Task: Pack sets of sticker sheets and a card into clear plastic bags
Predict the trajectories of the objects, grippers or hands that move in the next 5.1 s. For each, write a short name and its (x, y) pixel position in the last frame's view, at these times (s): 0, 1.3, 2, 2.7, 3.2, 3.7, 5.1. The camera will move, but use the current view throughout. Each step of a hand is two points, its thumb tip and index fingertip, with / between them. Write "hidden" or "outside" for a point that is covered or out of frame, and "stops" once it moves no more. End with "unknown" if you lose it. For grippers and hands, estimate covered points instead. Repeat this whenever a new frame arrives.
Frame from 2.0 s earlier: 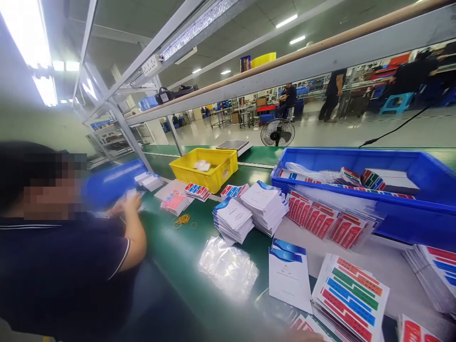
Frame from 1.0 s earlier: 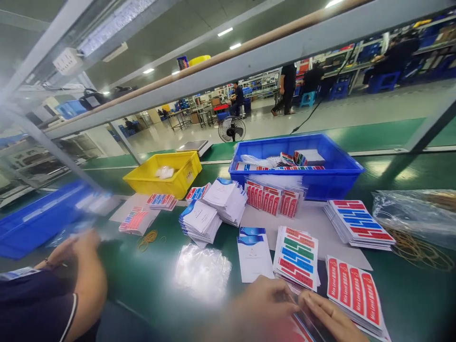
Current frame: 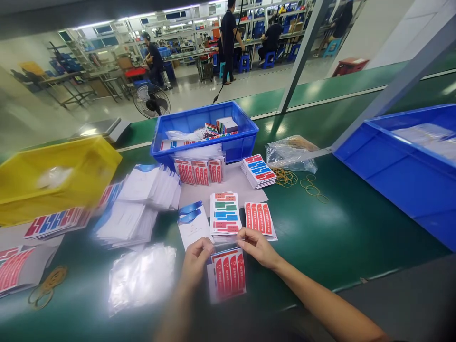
clear bag packed with stickers: (228, 274) (236, 284) (227, 277) (203, 167) (191, 175) stops
white and blue card: (194, 225) (194, 225) (194, 225) (194, 225) (195, 231) (186, 236) (225, 242)
multicolour sticker sheet: (226, 213) (226, 213) (226, 213) (226, 213) (226, 213) (227, 215) (209, 241)
left hand: (211, 246)/(210, 256) (227, 254)/(225, 261) (216, 250)/(215, 255) (189, 231)/(178, 234) (184, 230)/(180, 235) (173, 229)/(173, 228) (200, 236)/(200, 225)
right hand: (238, 242)/(240, 244) (233, 253)/(234, 255) (233, 268)/(233, 264) (211, 161)/(212, 157) (227, 202)/(224, 192) (234, 202)/(234, 194) (232, 216)/(236, 210)

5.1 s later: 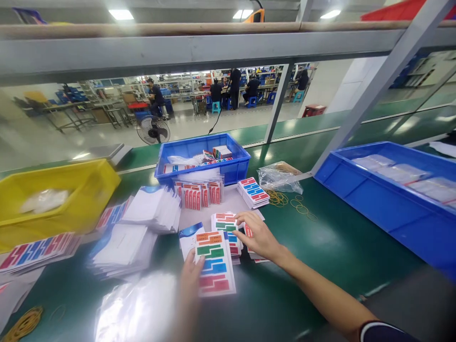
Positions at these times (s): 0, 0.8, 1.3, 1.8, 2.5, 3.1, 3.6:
red sticker sheet: (253, 236) (258, 238) (257, 238) (258, 238) (246, 243) (233, 281) (227, 305)
left hand: (206, 254)/(203, 245) (209, 254)/(204, 247) (209, 255)/(204, 247) (210, 254)/(204, 248) (212, 255)/(208, 250) (227, 284)/(235, 272) (159, 311)/(151, 309)
right hand: (235, 233)/(238, 227) (265, 255)/(269, 241) (265, 256)/(265, 240) (267, 254)/(270, 242) (256, 266)/(256, 245) (237, 273)/(229, 252) (240, 295)/(235, 298)

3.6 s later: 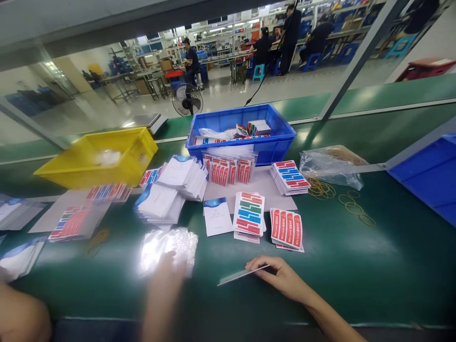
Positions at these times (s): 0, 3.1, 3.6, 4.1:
multicolour sticker sheet: hidden hidden (245, 246) (252, 257)
red sticker sheet: (242, 275) hidden (275, 262) (278, 283)
clear plastic bag: (169, 251) hidden (203, 255) (226, 263)
right hand: (257, 271)/(251, 271) (251, 275)/(255, 278) (286, 260)/(276, 246) (287, 280)/(275, 261)

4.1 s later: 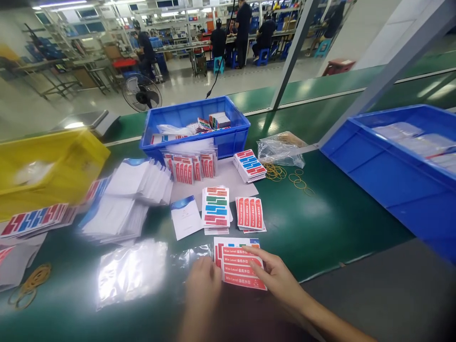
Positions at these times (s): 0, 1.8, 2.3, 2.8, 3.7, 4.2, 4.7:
red sticker sheet: (243, 267) (218, 260) hidden hidden hidden hidden hidden
clear plastic bag: (192, 264) (206, 257) (211, 246) (213, 235) (225, 256) (225, 261) (224, 265)
right hand: (250, 262)/(241, 247) (237, 264)/(226, 241) (222, 251)/(215, 227) (218, 247)/(213, 242) (224, 232)/(227, 235) (227, 235)/(231, 242) (223, 241)/(224, 244)

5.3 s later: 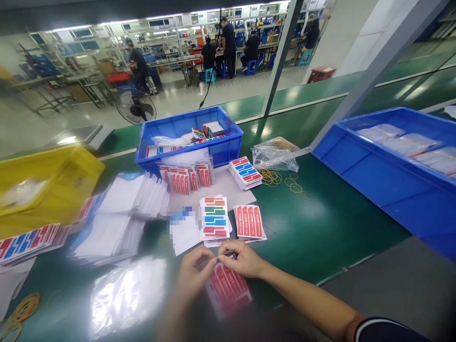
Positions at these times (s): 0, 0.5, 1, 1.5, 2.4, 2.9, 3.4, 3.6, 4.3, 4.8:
clear plastic bag: (228, 287) (222, 274) (221, 272) (221, 274) (224, 288) (216, 278) (208, 276) (199, 280) (174, 187) (178, 190)
left hand: (215, 259)/(214, 263) (203, 253)/(203, 258) (201, 252)/(199, 258) (200, 255)/(199, 259) (214, 261)/(215, 263) (205, 255)/(205, 260) (189, 252)/(189, 264) (186, 250)/(187, 262) (180, 240)/(184, 238) (155, 243)/(160, 237)
right hand: (221, 258)/(222, 261) (225, 248)/(225, 248) (225, 244)/(227, 247) (225, 246)/(225, 249) (219, 260)/(220, 261) (217, 265)/(219, 264) (218, 259)/(217, 261) (217, 258)/(221, 263) (188, 194)/(174, 173) (179, 244)/(167, 212)

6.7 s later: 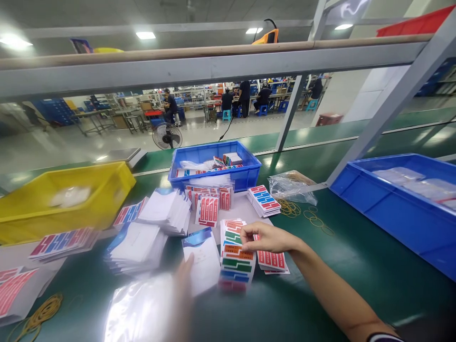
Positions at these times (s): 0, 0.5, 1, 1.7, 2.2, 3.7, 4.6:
white and blue card: (202, 260) (244, 277) (245, 280) (250, 285) hidden hidden hidden
multicolour sticker sheet: (237, 264) (224, 282) (225, 285) (231, 286) (240, 320) (209, 311) (218, 302)
red sticker sheet: (271, 257) (271, 257) (268, 250) (274, 243) (241, 283) (232, 313) (241, 321)
clear plastic bag: hidden (148, 304) (148, 304) (148, 304) (148, 304) (175, 300) (218, 293)
left hand: (197, 254)/(198, 248) (222, 266)/(222, 257) (223, 268)/(221, 259) (230, 268)/(229, 264) (238, 280)/(234, 261) (198, 311)/(194, 329) (233, 323)/(238, 324)
right hand: (241, 250)/(248, 248) (238, 243)/(241, 238) (274, 274)/(268, 243) (277, 258)/(278, 250) (246, 315)/(245, 278) (240, 301)/(230, 288) (239, 312)/(236, 321)

